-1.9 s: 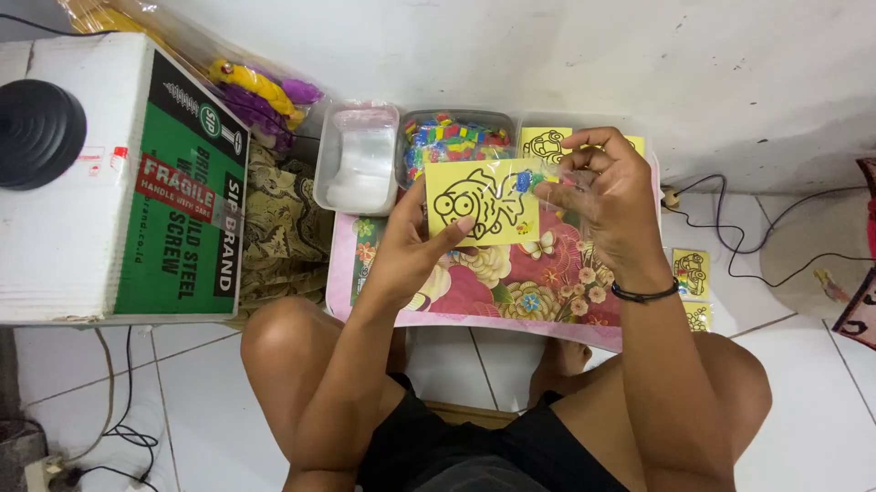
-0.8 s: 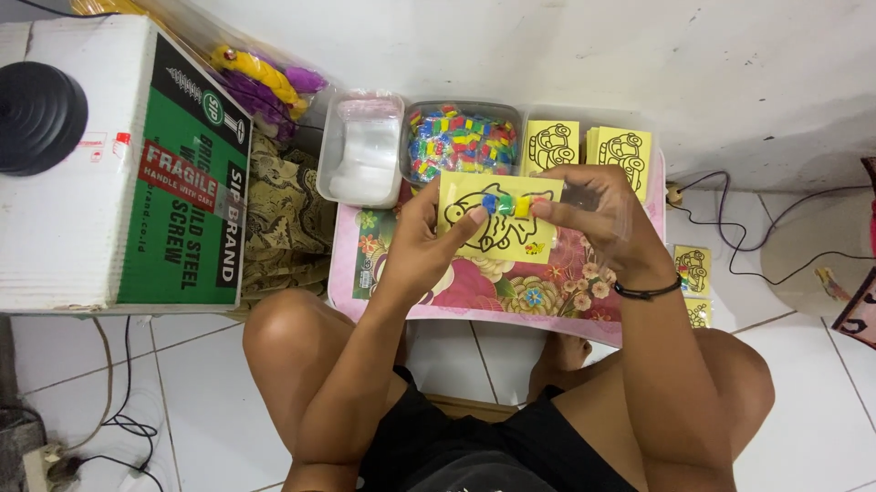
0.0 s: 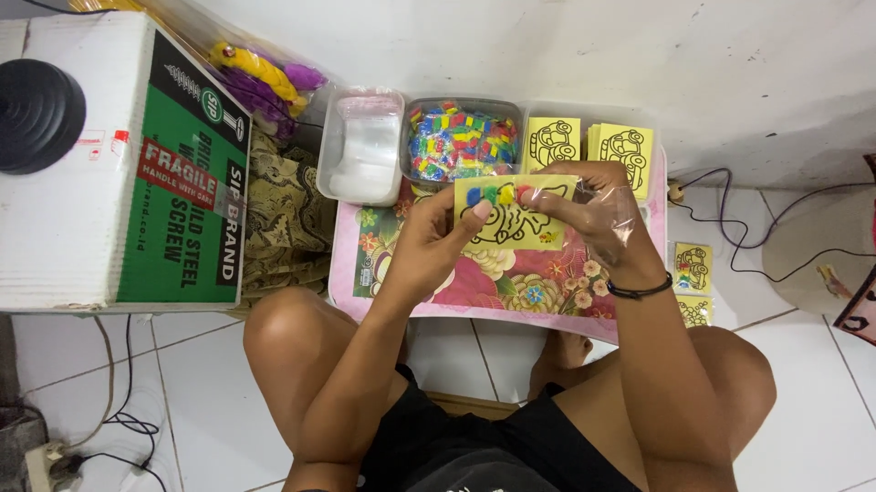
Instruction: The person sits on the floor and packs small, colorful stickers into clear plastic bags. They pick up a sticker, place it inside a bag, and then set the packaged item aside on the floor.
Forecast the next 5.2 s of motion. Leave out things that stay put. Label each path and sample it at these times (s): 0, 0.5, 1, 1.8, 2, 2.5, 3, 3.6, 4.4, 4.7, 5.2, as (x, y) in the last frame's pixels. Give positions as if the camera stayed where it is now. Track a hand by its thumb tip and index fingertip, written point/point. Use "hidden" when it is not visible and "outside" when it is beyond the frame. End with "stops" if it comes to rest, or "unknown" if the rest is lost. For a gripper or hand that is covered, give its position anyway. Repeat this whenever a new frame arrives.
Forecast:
yellow fish card in clear plastic bag: (513, 212) (508, 208) (504, 210) (510, 220) (497, 214) (387, 169) (389, 173) (398, 176) (402, 175) (409, 177) (431, 183)
strip of colored sand packets: (500, 195) (487, 185) (486, 186) (492, 193) (474, 185) (348, 150) (350, 151) (359, 152) (362, 151) (370, 152) (395, 154)
left hand: (482, 209)/(498, 202) (462, 197)/(485, 189) (458, 197)/(480, 189) (465, 202)/(486, 214) (448, 191)/(474, 201) (316, 169)/(349, 159) (319, 173)/(352, 161) (329, 167)/(358, 152) (334, 166)/(362, 152) (343, 167)/(370, 151) (373, 167)/(392, 170)
right hand: (552, 193)/(533, 191) (549, 198)/(556, 205) (528, 203)/(531, 192) (521, 194)/(532, 188) (528, 180)/(530, 171) (466, 209)/(482, 215) (436, 248)/(446, 241) (430, 229)/(435, 209) (470, 208)/(476, 189) (478, 176)/(473, 179) (599, 153)/(603, 146)

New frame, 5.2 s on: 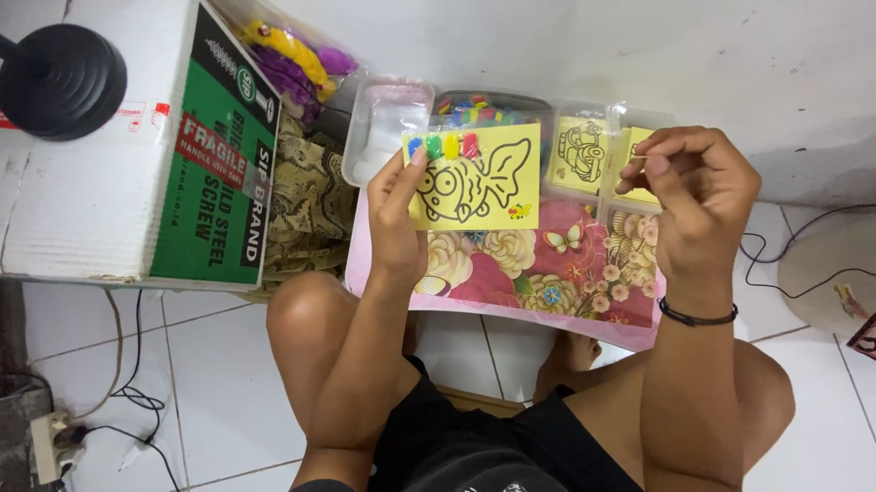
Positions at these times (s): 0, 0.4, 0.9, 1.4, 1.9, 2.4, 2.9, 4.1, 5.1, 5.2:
yellow fish card in clear plastic bag: (478, 178) (502, 192) (516, 200) (516, 207) (521, 216) (525, 218) (527, 218) stops
strip of colored sand packets: (443, 146) (474, 161) (489, 171) (492, 178) (502, 186) (504, 187) (509, 185) (514, 184) (512, 189) (510, 190)
thin wooden stick: (638, 157) (649, 166) (603, 202) (592, 217) (572, 241) hidden hidden hidden hidden hidden
left hand: (420, 158)/(439, 162) (449, 170)/(469, 157) (496, 199)/(487, 171) (509, 219)/(495, 180) (515, 231)/(503, 186) (514, 233)/(505, 188) (516, 231)/(508, 187) (515, 247)/(510, 184) (509, 242)/(504, 181) (510, 240)/(505, 179)
right hand: (651, 159)/(656, 152) (630, 193)/(642, 181) (577, 213)/(584, 196) (570, 231)/(575, 214) (568, 256)/(564, 240) (556, 258)/(542, 199) (567, 254)/(548, 190) (567, 243)/(553, 190) (558, 242)/(546, 186) (555, 244)/(546, 186)

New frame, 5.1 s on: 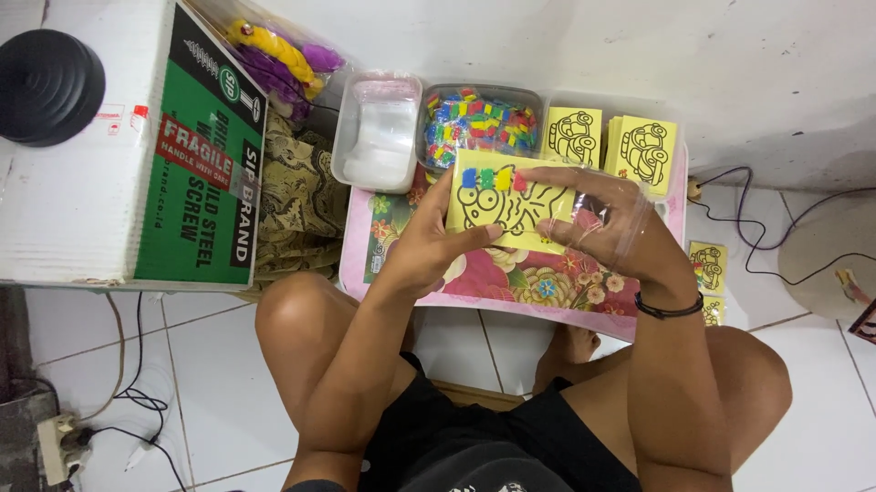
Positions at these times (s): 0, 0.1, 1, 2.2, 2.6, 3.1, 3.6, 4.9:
yellow fish card in clear plastic bag: (513, 202) (513, 202) (498, 162) (517, 204) (520, 193) (527, 211) (523, 192) (720, 199)
strip of colored sand packets: (494, 179) (492, 180) (476, 172) (515, 217) (520, 224) (527, 234) (525, 217) (693, 218)
left hand: (494, 233)/(487, 172) (495, 231)/(488, 170) (496, 203)/(470, 161) (476, 181)/(483, 162) (477, 178)/(482, 177) (484, 193)/(465, 151) (474, 180)/(451, 149) (459, 274)/(472, 246)
right hand: (541, 231)/(528, 175) (538, 233)/(528, 175) (565, 171)/(642, 95) (567, 179)/(563, 162) (567, 172)/(563, 173) (585, 159)/(578, 140) (561, 174)/(557, 157) (755, 193)/(755, 177)

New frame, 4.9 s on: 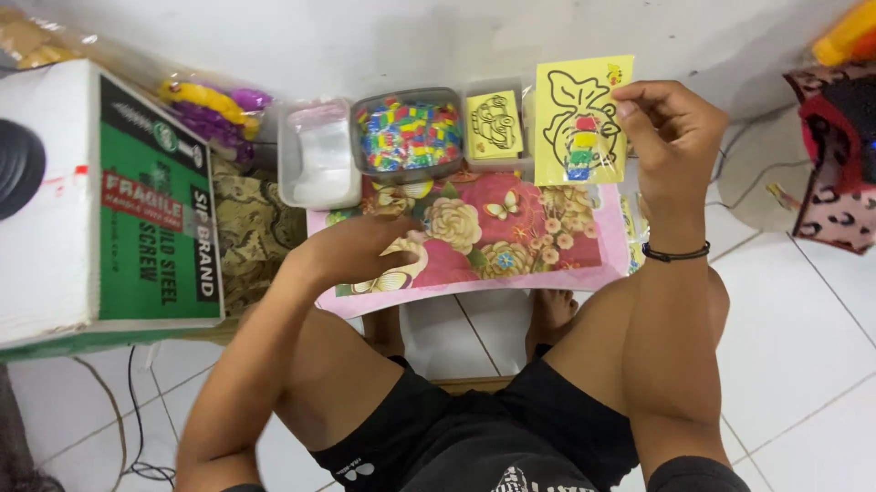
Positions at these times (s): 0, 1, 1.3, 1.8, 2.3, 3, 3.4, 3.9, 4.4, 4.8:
yellow fish card in clear plastic bag: (582, 120) (762, 185) (786, 291) (687, 365) (650, 372) (644, 363) (642, 358) (650, 355) hidden hidden
strip of colored sand packets: (582, 148) (740, 209) (769, 304) (681, 374) hidden hidden hidden hidden hidden hidden
left hand: (406, 258)/(414, 231) (414, 274)/(423, 255) (396, 274)/(397, 250) (375, 259)/(379, 240) (389, 261)/(393, 242) (387, 258)/(388, 238) (395, 259)/(394, 239) (411, 277)/(403, 257) (417, 273)/(415, 257) (405, 280)/(404, 259)
right hand: (622, 111)/(617, 96) (797, 188)/(803, 179) (806, 306)/(815, 297) (687, 367)/(699, 360) (653, 382)/(665, 373) (625, 363)/(643, 353) (623, 360)/(642, 352) (669, 330)/(694, 320) (668, 205)/(680, 173) (464, 206)/(449, 187)

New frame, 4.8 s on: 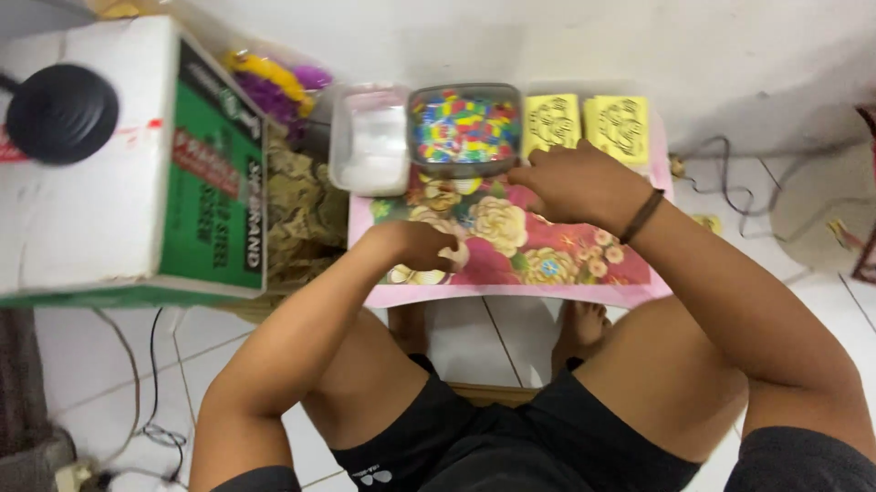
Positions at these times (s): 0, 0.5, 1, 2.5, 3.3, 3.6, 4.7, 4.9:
empty clear plastic bag: hidden (364, 145) (359, 140) (541, 185) (527, 174) (525, 183) (511, 187) (511, 187)
left hand: (455, 270)/(453, 250) (466, 255)/(463, 233) (471, 253)/(462, 234) (517, 180)/(520, 137) (515, 181)/(508, 184) (513, 183)/(505, 186) (500, 192)/(484, 189) (497, 193)/(483, 191)
right hand: (530, 203)/(515, 182) (388, 172)/(383, 152) (381, 134)/(377, 134) (573, 170)/(568, 171) (567, 159)/(566, 123) (554, 186)/(555, 162) (630, 163)/(621, 117) (629, 162)/(624, 115)

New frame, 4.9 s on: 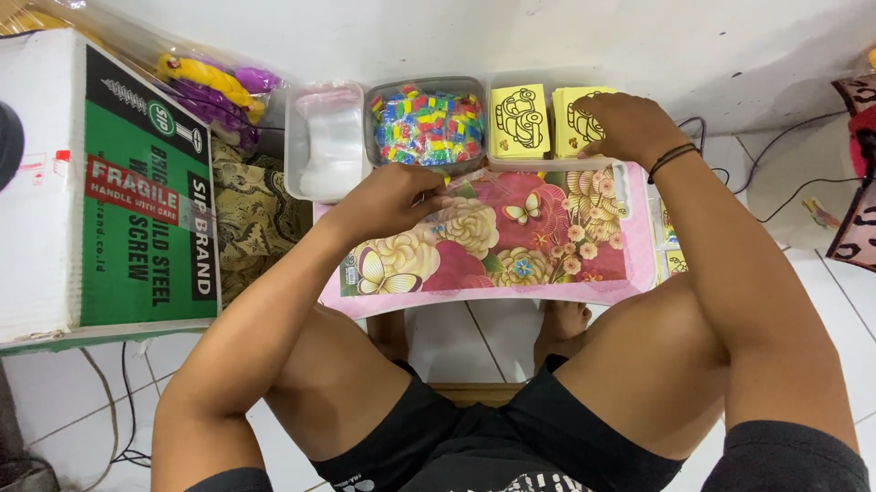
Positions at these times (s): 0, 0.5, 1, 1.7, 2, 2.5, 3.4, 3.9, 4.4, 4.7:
yellow car card: (589, 119) (588, 107) (547, 146) (559, 116) (553, 120) (550, 202) (520, 180) (523, 153) (552, 133) (551, 146)
left hand: (443, 202)/(430, 201) (443, 202)/(431, 201) (441, 201)/(429, 199) (444, 199)/(427, 201) (441, 192)/(425, 197) (434, 184)/(428, 187) (460, 185)/(444, 147) (451, 190)/(447, 190) (443, 179)/(431, 186) (439, 185)/(432, 189)
right hand: (586, 155)/(579, 106) (606, 106)/(584, 85) (582, 126)/(564, 134) (578, 114)/(565, 80) (568, 122)/(573, 54) (543, 170)/(533, 180) (521, 166)/(513, 162) (526, 152)/(513, 134) (568, 128)/(558, 66) (564, 135)/(553, 102)

